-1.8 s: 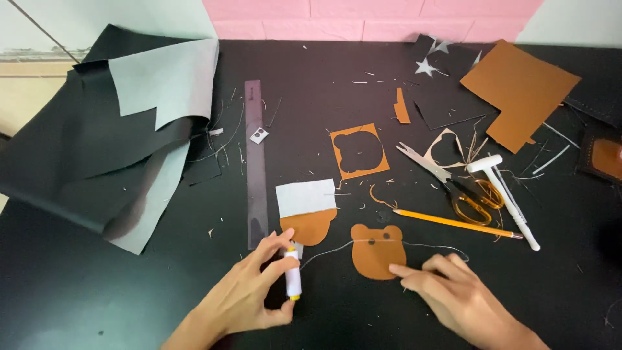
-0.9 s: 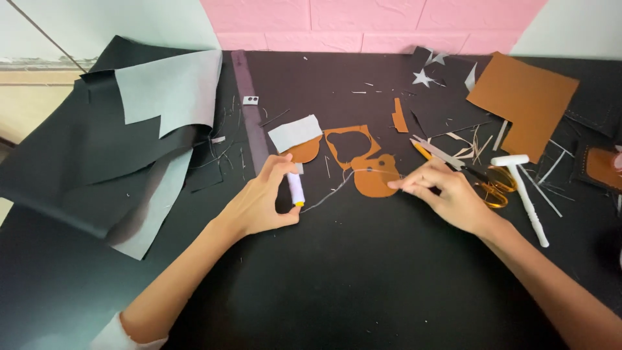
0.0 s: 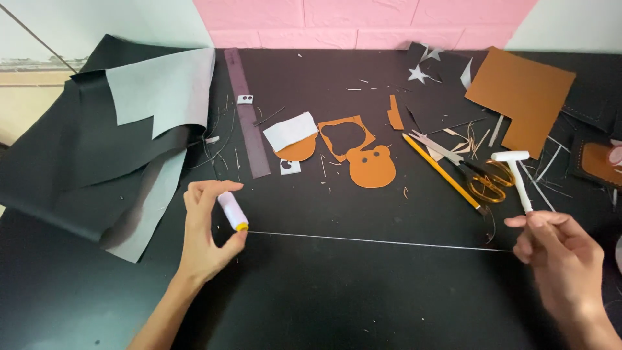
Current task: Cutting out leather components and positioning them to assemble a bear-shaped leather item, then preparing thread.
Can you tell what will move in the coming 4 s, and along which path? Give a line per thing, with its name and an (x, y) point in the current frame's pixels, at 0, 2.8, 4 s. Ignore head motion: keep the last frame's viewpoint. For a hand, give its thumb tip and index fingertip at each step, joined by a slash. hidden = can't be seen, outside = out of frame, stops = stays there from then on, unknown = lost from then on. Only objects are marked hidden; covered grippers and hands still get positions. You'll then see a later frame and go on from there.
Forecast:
white thread spool: (233, 211) (297, 185) (367, 212)
amber-handled scissors: (466, 167) (466, 167) (525, 199)
length of white thread: (379, 241) (397, 251) (403, 251)
left hand: (242, 231)/(242, 191) (298, 217)/(286, 161) (371, 246)/(356, 176)

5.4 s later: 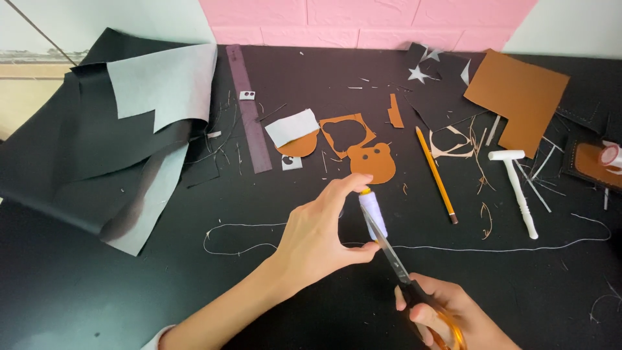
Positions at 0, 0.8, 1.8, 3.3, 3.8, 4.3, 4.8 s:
white thread spool: (372, 214) (370, 203) (407, 224) (365, 224) (310, 302) stops
amber-handled scissors: (410, 289) (498, 202) (492, 200) stops
length of white thread: (408, 247) (401, 246) (401, 246) (357, 242) (370, 242) (370, 229) (372, 237)
left hand: (373, 246)/(366, 181) (371, 238)/(361, 175) (350, 177)/(347, 174) (375, 189)/(365, 197) (365, 190)/(349, 196) (381, 198)/(363, 191) (390, 208)/(372, 190)
right hand: (409, 320)/(399, 312) (497, 224)/(510, 202) (412, 221)/(399, 212) (375, 216)/(376, 188) (378, 198)/(364, 206) (386, 197)/(382, 193) (386, 203)/(379, 206)

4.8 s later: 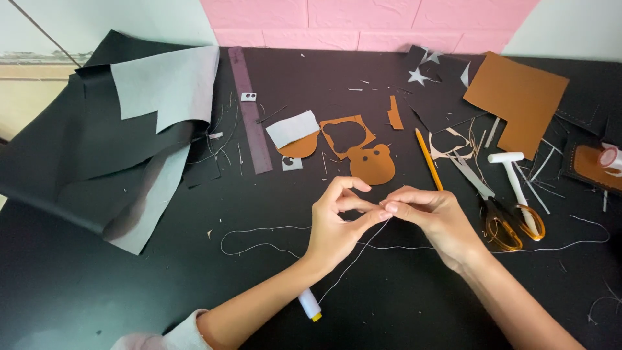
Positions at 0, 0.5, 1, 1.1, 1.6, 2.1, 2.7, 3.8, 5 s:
length of white thread: (370, 239) (371, 241) (370, 241) (370, 241) (371, 241) (371, 242) (363, 243) (348, 191) (234, 183)
left hand: (388, 211)/(371, 192) (390, 210)/(384, 203) (382, 205)/(384, 204) (382, 205)/(384, 205) (380, 205)/(384, 199) (385, 210)/(390, 200) (382, 201)/(386, 198) (302, 144)/(304, 145) (6, 144)/(23, 136)
right hand: (385, 206)/(378, 209) (389, 206)/(380, 210) (388, 207)/(378, 209) (385, 208)/(377, 210) (385, 208)/(376, 209) (385, 208)/(377, 215) (370, 220)/(360, 220) (389, 210)/(375, 205) (435, 189)/(428, 191)

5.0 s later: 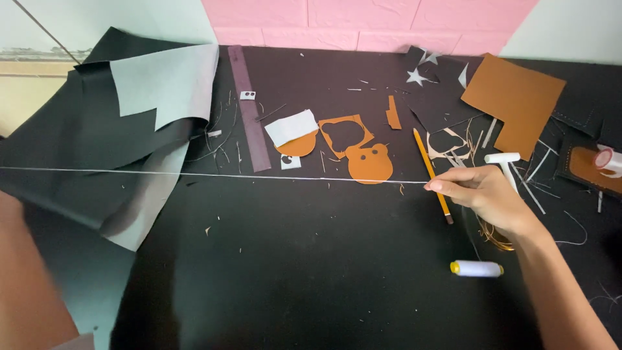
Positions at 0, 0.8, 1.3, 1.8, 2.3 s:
length of white thread: (233, 176) (302, 196) (356, 177) (327, 183) (319, 184)
left hand: (7, 136)/(24, 128) (390, 206)/(389, 204) (303, 171)/(300, 181) (234, 181)/(231, 190) (211, 186)/(206, 194)
right hand: (431, 184)/(425, 187) (397, 203)/(388, 203) (421, 186)/(413, 190) (426, 189)/(418, 190) (430, 189)/(424, 190)

